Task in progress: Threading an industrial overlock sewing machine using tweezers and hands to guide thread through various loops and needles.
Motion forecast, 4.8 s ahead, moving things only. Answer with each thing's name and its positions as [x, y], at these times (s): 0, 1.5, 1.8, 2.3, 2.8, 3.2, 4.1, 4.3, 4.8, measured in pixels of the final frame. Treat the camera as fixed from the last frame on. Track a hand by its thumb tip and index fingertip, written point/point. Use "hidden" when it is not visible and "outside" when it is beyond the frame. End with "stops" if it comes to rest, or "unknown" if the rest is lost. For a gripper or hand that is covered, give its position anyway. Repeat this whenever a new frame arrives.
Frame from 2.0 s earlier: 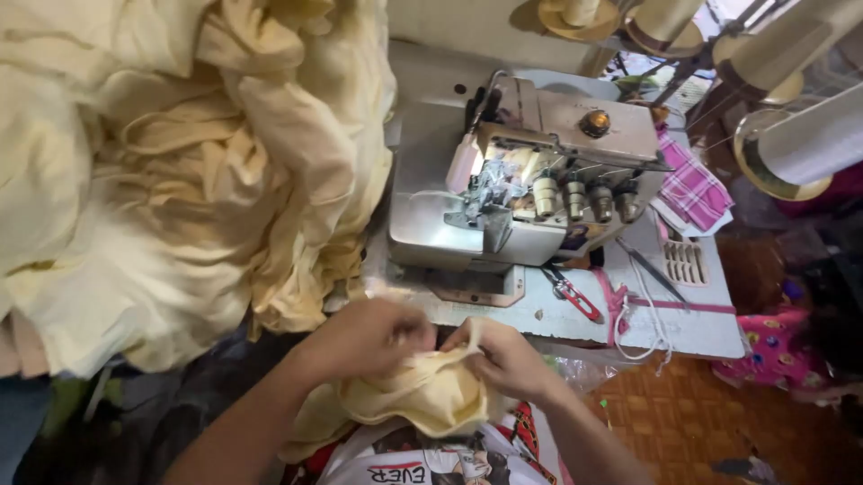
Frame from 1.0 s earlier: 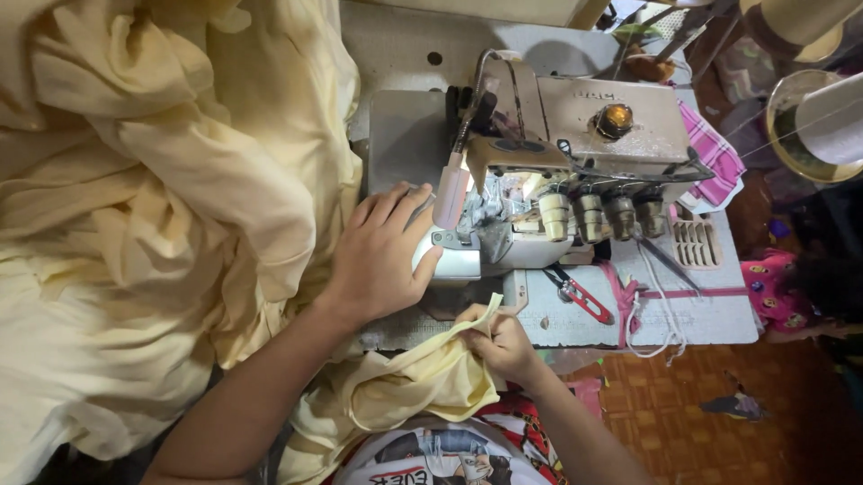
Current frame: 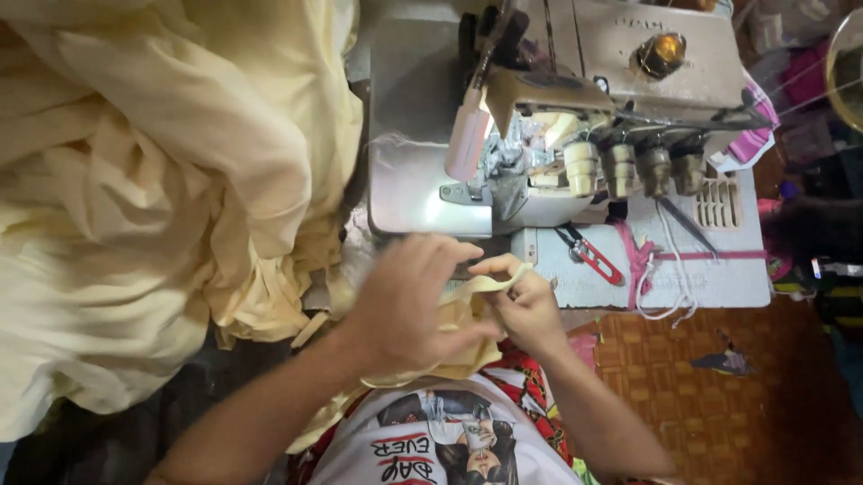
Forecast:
pale yellow garment: [452, 337] [380, 418] [365, 405] [372, 397] [334, 448] [364, 364] [339, 387] [344, 400] [373, 370]
left hand: [500, 331]/[487, 257] [405, 386]/[407, 392] [402, 344]/[391, 333] [417, 327]/[401, 327] [322, 412]/[239, 428] [369, 306]/[361, 299] [296, 330]/[343, 322] [359, 343]/[378, 330] [388, 290]/[395, 291]
right hand: [483, 282]/[470, 269] [383, 361]/[414, 345] [456, 297]/[462, 276] [417, 316]/[421, 309] [439, 364]/[476, 344] [416, 364]/[407, 344] [404, 342]/[408, 325] [394, 338]/[424, 324] [461, 313]/[484, 319]

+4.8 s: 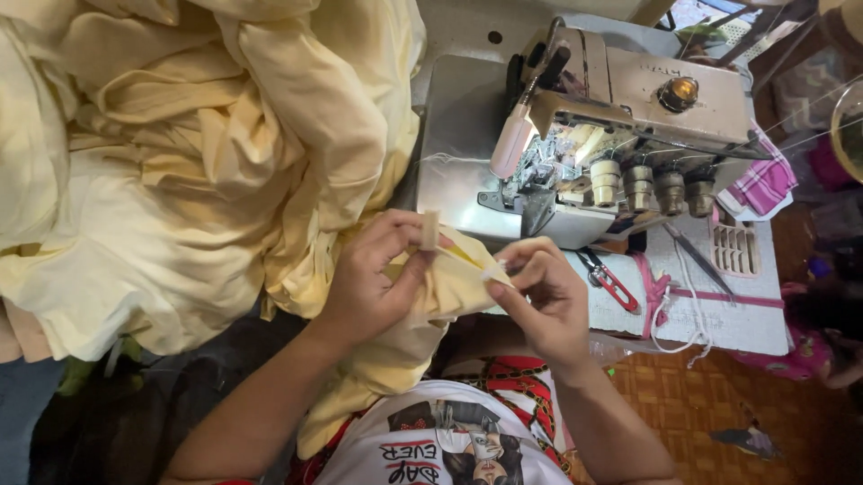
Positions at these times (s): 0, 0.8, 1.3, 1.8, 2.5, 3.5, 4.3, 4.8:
pale yellow garment: [411, 317] [426, 322] [426, 323] [425, 320] [416, 320] [410, 317] [370, 323] [413, 301]
left hand: [435, 245]/[441, 248] [446, 278]/[447, 277] [455, 268]/[444, 250] [455, 268]/[445, 262] [453, 262]/[444, 248] [439, 248]/[424, 216] [397, 234]/[429, 227] [495, 224]/[494, 192]
right hand: [490, 282]/[510, 290] [494, 269]/[501, 268] [487, 271]/[495, 250] [493, 254]/[486, 245] [478, 279]/[497, 274] [490, 266]/[498, 259] [414, 283]/[418, 286] [515, 231]/[524, 217]

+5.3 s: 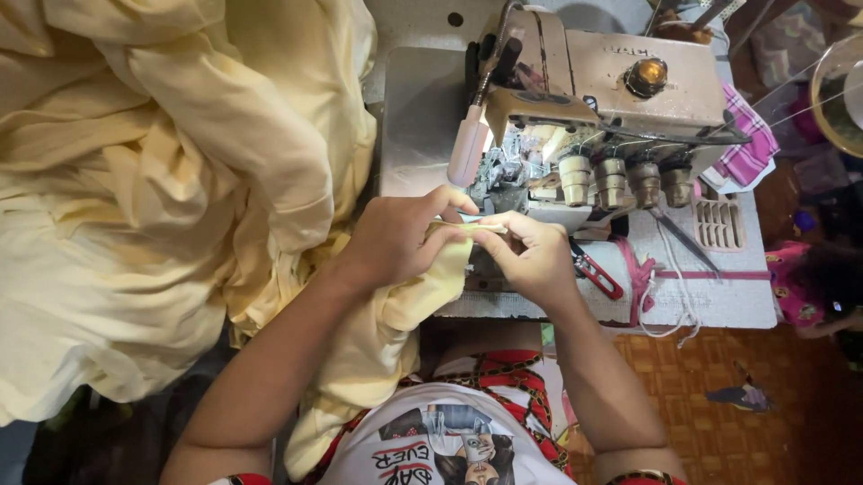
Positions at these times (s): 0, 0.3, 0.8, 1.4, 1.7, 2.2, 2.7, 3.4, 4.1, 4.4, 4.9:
pale yellow garment: [384, 323] [383, 323] [383, 323] [392, 306] [403, 298] [415, 289] [404, 307] [384, 310] stops
left hand: [463, 232]/[464, 208] [463, 227]/[456, 227] [461, 220]/[454, 227] [459, 200]/[443, 212] [466, 187]/[451, 193] [445, 260]/[390, 240] [408, 301]/[405, 255] [428, 214]/[452, 201] [459, 195]/[433, 199] stops
right hand: [472, 233]/[473, 228] [477, 230]/[475, 223] [480, 228]/[476, 224] [513, 210]/[522, 230] [510, 195]/[507, 199] [492, 249]/[503, 251] [495, 262]/[498, 272] [469, 262]/[473, 264] [473, 269]/[498, 274] stops

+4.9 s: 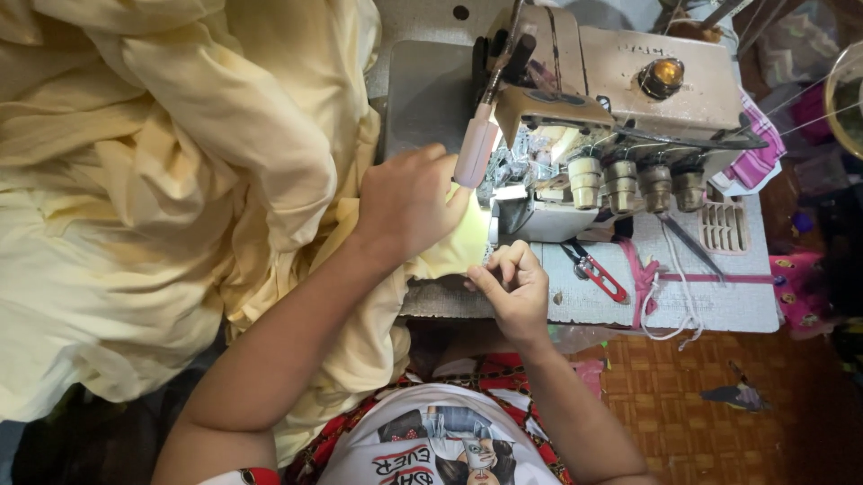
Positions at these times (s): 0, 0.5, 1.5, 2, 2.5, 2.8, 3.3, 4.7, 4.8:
left hand: [460, 192]/[437, 199] [461, 192]/[441, 193] [462, 193]/[445, 190] [456, 183]/[446, 185] [450, 169]/[449, 164] [456, 161]/[454, 157] [434, 152]/[446, 164] [456, 193]/[441, 179] [456, 189]/[441, 183]
right hand: [475, 266]/[503, 281] [476, 263]/[505, 280] [479, 259]/[508, 278] [483, 252]/[516, 273] [483, 248]/[514, 266] [601, 210]/[616, 219] [689, 171]/[699, 156] [481, 250]/[514, 243] [483, 247]/[514, 241]

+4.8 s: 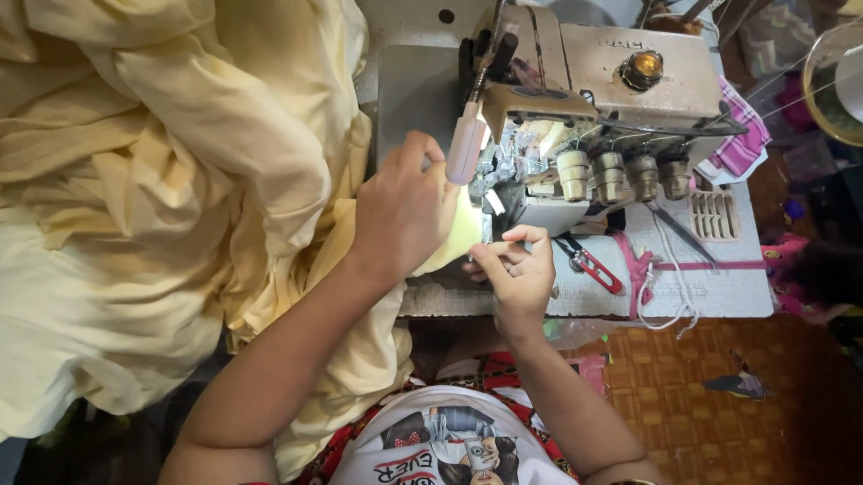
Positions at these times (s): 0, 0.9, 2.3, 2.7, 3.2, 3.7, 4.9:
pale yellow garment: [382, 307] [372, 266] [368, 273] [368, 273] [366, 275] [371, 279] [372, 295]
thin yellow fabric trimming with thread: hidden hidden [486, 240] [507, 248] [709, 308] [707, 359] [427, 376]
left hand: [448, 188]/[434, 183] [528, 315]/[529, 290] [468, 259]/[458, 261] [467, 260]/[458, 261] [464, 260]/[464, 258] [452, 250]/[448, 205] outside
right hand: [478, 245]/[508, 237] [485, 251]/[519, 251] [493, 220]/[497, 221] [504, 270]/[508, 233] outside/[801, 379] outside/[780, 407] [605, 264]/[609, 251]

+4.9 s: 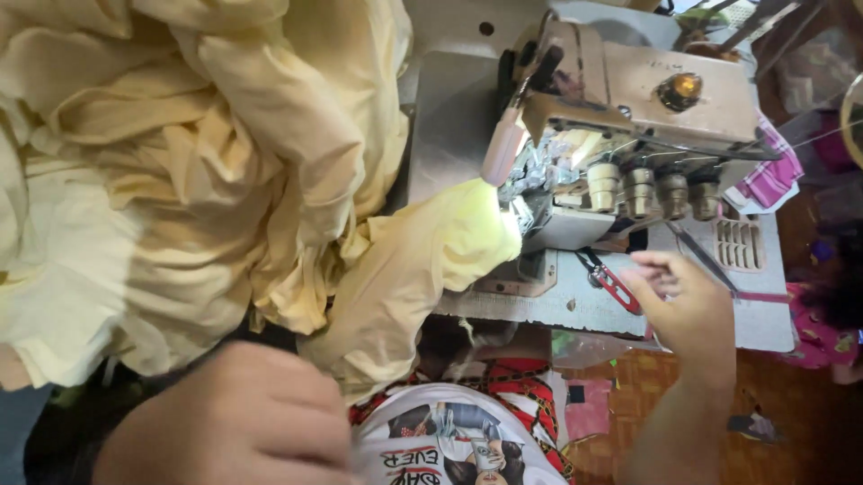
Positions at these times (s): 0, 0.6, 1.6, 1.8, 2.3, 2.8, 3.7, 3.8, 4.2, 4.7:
red thread snips: [610, 282] [597, 294] [420, 343] [401, 336] hidden hidden [561, 239] [554, 235] [535, 272] [556, 263]
thin yellow fabric trimming with thread: [462, 348] [421, 350] [391, 374] [407, 373] [543, 359] hidden hidden hidden hidden hidden
left hand: outside/[327, 475] outside outside outside [484, 353]/[493, 321] [464, 249]/[495, 246] [460, 242]/[493, 215] [463, 225]/[486, 194] [477, 218]/[466, 167] [441, 250]/[449, 211]
right hand: [628, 275]/[633, 264] [604, 280]/[618, 263] [408, 359]/[419, 331] [395, 341]/[416, 338] [644, 317]/[655, 339] [528, 263]/[558, 286] [505, 229]/[539, 256] [516, 221]/[538, 249] [504, 282]/[526, 275] [539, 273]/[546, 257]

